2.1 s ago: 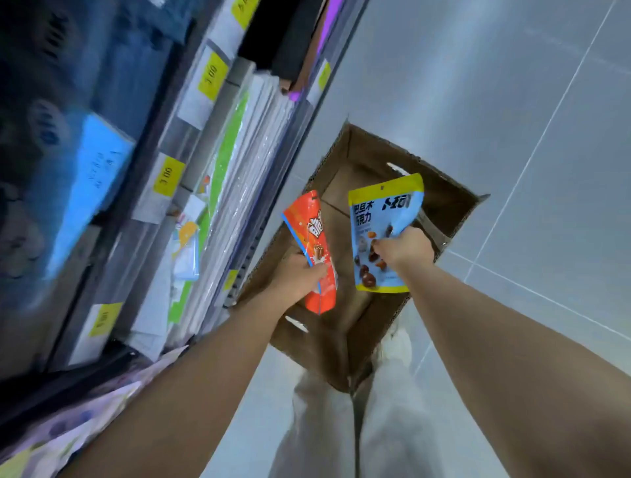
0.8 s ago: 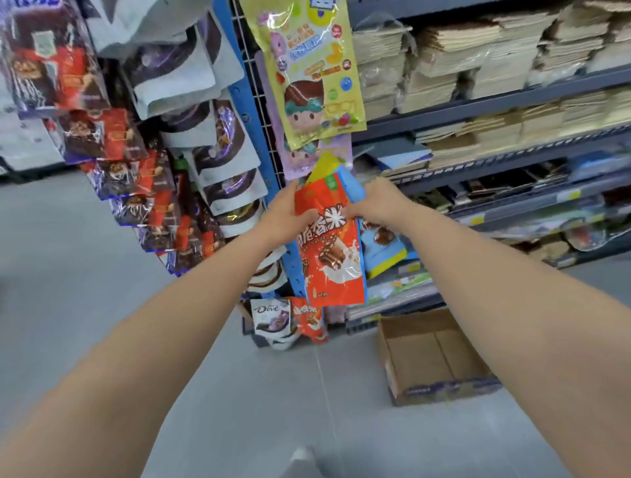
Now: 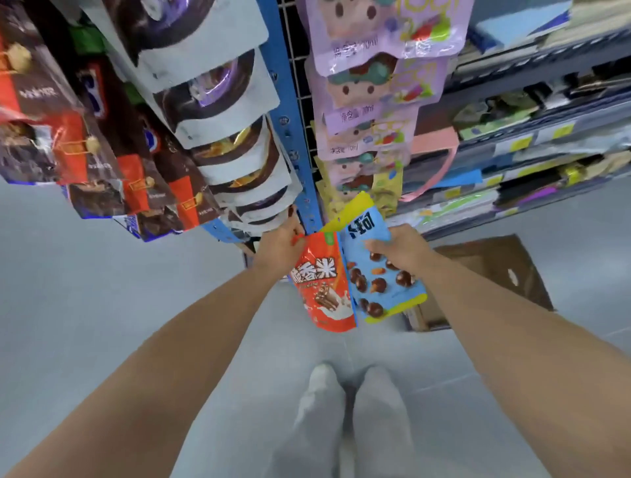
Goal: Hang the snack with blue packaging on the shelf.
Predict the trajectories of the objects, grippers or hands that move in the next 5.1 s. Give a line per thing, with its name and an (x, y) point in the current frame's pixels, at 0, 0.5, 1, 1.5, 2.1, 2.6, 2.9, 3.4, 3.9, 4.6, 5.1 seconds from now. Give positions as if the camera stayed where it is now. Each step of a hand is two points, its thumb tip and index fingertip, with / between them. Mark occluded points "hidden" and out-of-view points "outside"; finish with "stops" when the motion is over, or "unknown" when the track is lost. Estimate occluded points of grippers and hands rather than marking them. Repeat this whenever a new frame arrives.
red snack pouch: (323, 281) (319, 254) (327, 242) (320, 227) (312, 249) (324, 257) stops
blue and yellow chocolate almond pouch: (377, 260) (373, 270) (362, 271) (354, 263) (355, 262) (351, 263) (346, 278) (302, 271) (325, 228) (337, 213) (332, 225)
left hand: (300, 236)/(299, 234) (298, 239)/(298, 236) (306, 226)/(304, 219) (308, 218)/(309, 219) (313, 220)/(306, 233) (323, 228)/(323, 228) (312, 227)/(321, 226) (279, 235)/(289, 235) (297, 214)/(300, 209) (304, 192)/(302, 193) (300, 203)/(302, 203)
right hand: (364, 242)/(369, 252) (370, 261)/(380, 263) (361, 262)/(368, 271) (361, 254)/(360, 259) (362, 254)/(361, 258) (361, 249)/(360, 253) (352, 265)/(350, 265) (359, 244)/(365, 247) (340, 249)/(338, 253) (342, 246)/(344, 253) (347, 251)/(347, 257)

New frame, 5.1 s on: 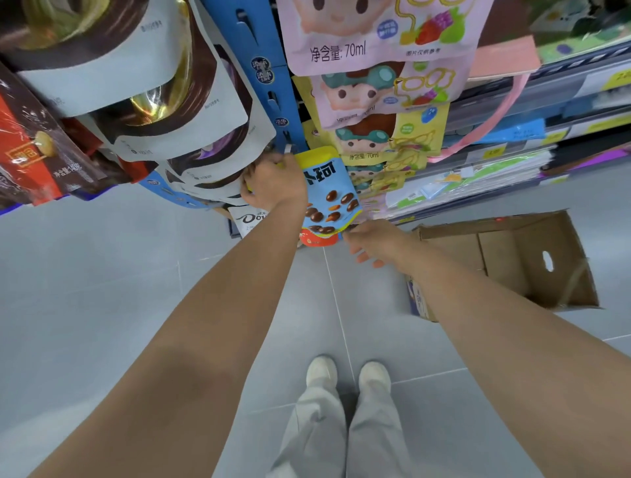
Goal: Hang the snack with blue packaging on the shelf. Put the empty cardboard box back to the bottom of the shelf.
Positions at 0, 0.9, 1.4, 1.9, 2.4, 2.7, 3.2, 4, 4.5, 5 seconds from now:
blue and yellow chocolate almond pouch: (323, 193) (321, 181) (318, 179) (322, 174) (325, 176) (325, 178) (328, 187) (310, 174) (310, 177) (292, 200)
left hand: (279, 158)/(283, 158) (285, 138)/(268, 141) (275, 139)/(275, 145) (276, 135)/(269, 132) (277, 135)/(273, 130) (279, 136)/(284, 144) (279, 146)/(288, 147) (309, 177)/(282, 140) (306, 187)/(280, 144) (408, 203)/(395, 211)
right hand: (342, 232)/(343, 238) (348, 208)/(349, 216) (326, 173)/(329, 186) (335, 162)/(341, 185) (340, 163)/(343, 182) (340, 165)/(345, 181) (344, 175)/(346, 193) (332, 177)/(336, 208) (327, 188)/(330, 200) (438, 181)/(432, 199)

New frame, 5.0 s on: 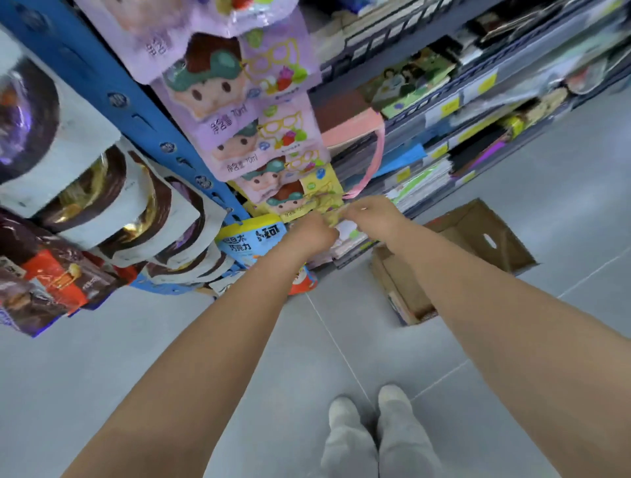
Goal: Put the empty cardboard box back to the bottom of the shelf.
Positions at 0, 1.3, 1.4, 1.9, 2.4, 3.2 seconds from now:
open cardboard box: (454, 261) (454, 261) (452, 259) (487, 228) (549, 174) (582, 152)
left hand: (332, 232)/(327, 241) (402, 285)/(389, 284) (403, 298)/(401, 301) (457, 267)/(458, 264) (524, 198)/(524, 198) (553, 181)/(556, 184)
right hand: (340, 212)/(344, 224) (480, 291)/(480, 299) (471, 296)/(471, 303) (493, 265)/(513, 263) (555, 201)/(563, 204) (586, 193)/(584, 193)

